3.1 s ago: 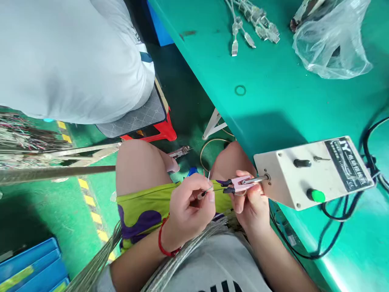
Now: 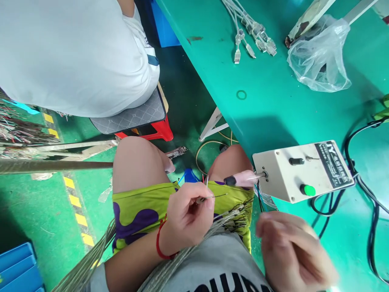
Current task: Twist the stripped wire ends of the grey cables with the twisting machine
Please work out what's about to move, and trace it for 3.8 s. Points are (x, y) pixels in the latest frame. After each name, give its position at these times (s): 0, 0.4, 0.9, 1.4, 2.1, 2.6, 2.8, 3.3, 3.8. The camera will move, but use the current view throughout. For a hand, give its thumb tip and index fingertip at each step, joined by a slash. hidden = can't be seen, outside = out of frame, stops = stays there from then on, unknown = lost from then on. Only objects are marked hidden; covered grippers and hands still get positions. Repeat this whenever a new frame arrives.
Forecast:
grey cable with stripped wire ends: (202, 199) (220, 222) (228, 220) (225, 216) (226, 217) (210, 215) (205, 207) (206, 191) (204, 188)
left hand: (211, 200)/(213, 198) (220, 219)/(232, 224) (230, 233)/(237, 234) (221, 220)/(230, 228) (228, 225)/(233, 229) (214, 208)/(225, 219) (213, 200)/(220, 208) (213, 185)/(216, 189) (214, 185)/(215, 189)
right hand: (265, 224)/(266, 219) (226, 219)/(224, 220) (231, 212)/(227, 212) (232, 203)/(229, 204) (238, 207)/(236, 209) (225, 198)/(225, 193) (246, 188)/(231, 169) (255, 180)/(233, 171) (261, 179)/(237, 168)

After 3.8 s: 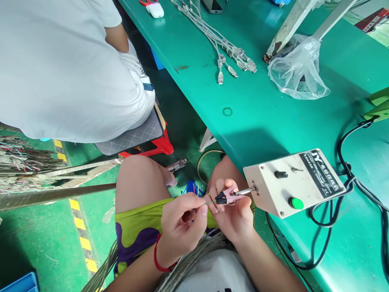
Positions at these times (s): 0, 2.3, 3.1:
right hand: (248, 197)/(226, 185) (262, 241)/(261, 237) (243, 197)/(224, 183)

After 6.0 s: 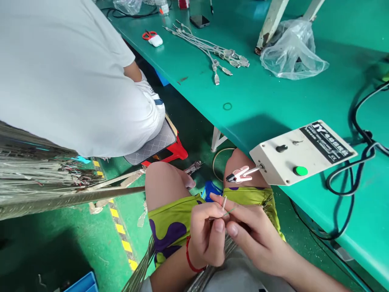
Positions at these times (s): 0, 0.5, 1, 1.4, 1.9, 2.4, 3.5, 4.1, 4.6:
grey cable with stripped wire ends: (222, 213) (227, 214) (226, 218) (223, 220) (224, 217) (214, 201) (220, 201) (220, 200) (213, 185)
left hand: (219, 224)/(221, 215) (228, 221)/(224, 214) (216, 195)/(226, 193) (210, 224)/(224, 222) (224, 227)/(231, 219) (220, 200)/(222, 199) (223, 200)/(228, 198) (224, 198)/(223, 198) (217, 181)/(215, 189)
right hand: (223, 227)/(210, 193) (230, 208)/(226, 209) (232, 217)/(229, 215) (225, 203)/(227, 224) (225, 204)/(230, 219) (221, 199)/(220, 192) (226, 193)/(228, 196) (229, 200)/(226, 200) (248, 180)/(234, 162)

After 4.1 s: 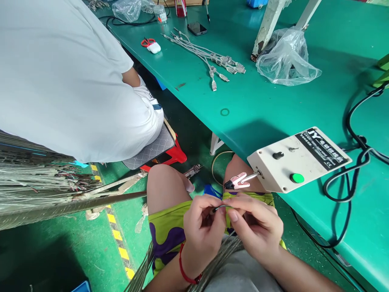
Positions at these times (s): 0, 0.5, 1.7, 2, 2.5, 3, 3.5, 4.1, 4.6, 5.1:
grey cable with stripped wire ends: (218, 208) (212, 195) (219, 190) (218, 190) (218, 190) (218, 190) (216, 191) (217, 193) stops
left hand: (221, 206)/(220, 207) (214, 189)/(212, 196) (220, 185)/(216, 193) (220, 185)/(216, 193) (218, 186)/(215, 194) (218, 187)/(214, 196) (214, 190)/(210, 198) (213, 190)/(211, 198) stops
right hand: (226, 209)/(223, 209) (245, 188)/(232, 169) (245, 181)/(228, 179) (245, 181)/(229, 178) (260, 216)/(251, 209) (299, 191)/(299, 181) (307, 211)/(316, 205) (246, 189)/(236, 176) (249, 177)/(233, 170) (249, 177)/(232, 174)

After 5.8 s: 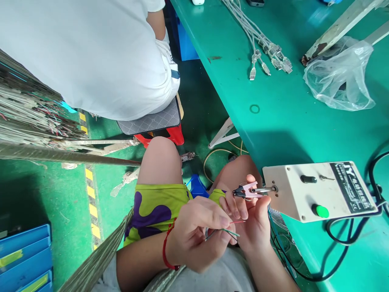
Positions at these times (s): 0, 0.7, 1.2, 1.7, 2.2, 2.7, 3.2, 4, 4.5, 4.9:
grey cable with stripped wire ends: (216, 232) (190, 222) (143, 211) (138, 240) hidden hidden hidden hidden hidden hidden
bundle of grey cables: (185, 278) (185, 278) (179, 270) (176, 266) (184, 249) (185, 239) (194, 246) (201, 237) (199, 231) (198, 232)
left hand: (230, 231)/(235, 229) (189, 151)/(189, 163) unknown
right hand: (268, 192)/(240, 179) (192, 217)/(181, 233) (143, 180)/(140, 198) (248, 238)/(236, 233) (264, 274)/(249, 262) (234, 260)/(223, 251) (229, 248)/(212, 225) (240, 235)/(231, 222) (234, 225)/(228, 217) (233, 221)/(227, 212)

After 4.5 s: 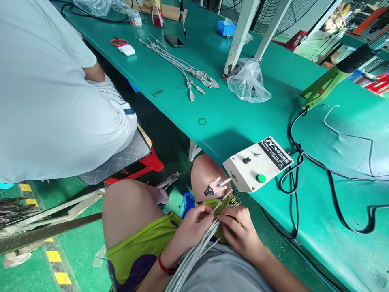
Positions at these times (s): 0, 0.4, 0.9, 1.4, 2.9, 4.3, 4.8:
bundle of grey cables: (201, 246) (200, 248) (201, 250) (202, 252) (198, 256) (207, 274) (206, 275)
grey cable with stripped wire ends: hidden hidden hidden hidden (193, 229) (165, 242) (168, 263)
left hand: (216, 216)/(213, 220) (212, 213)/(214, 211) (213, 214)/(217, 222) (213, 219)/(213, 223) (194, 197)/(200, 192) (153, 188)/(146, 176) (169, 196)/(175, 206)
right hand: (226, 222)/(217, 218) (224, 219)/(215, 214) (226, 219)/(221, 221) (224, 221)/(218, 219) (224, 218)/(211, 215) (231, 229)/(233, 241) (234, 235)/(222, 245)

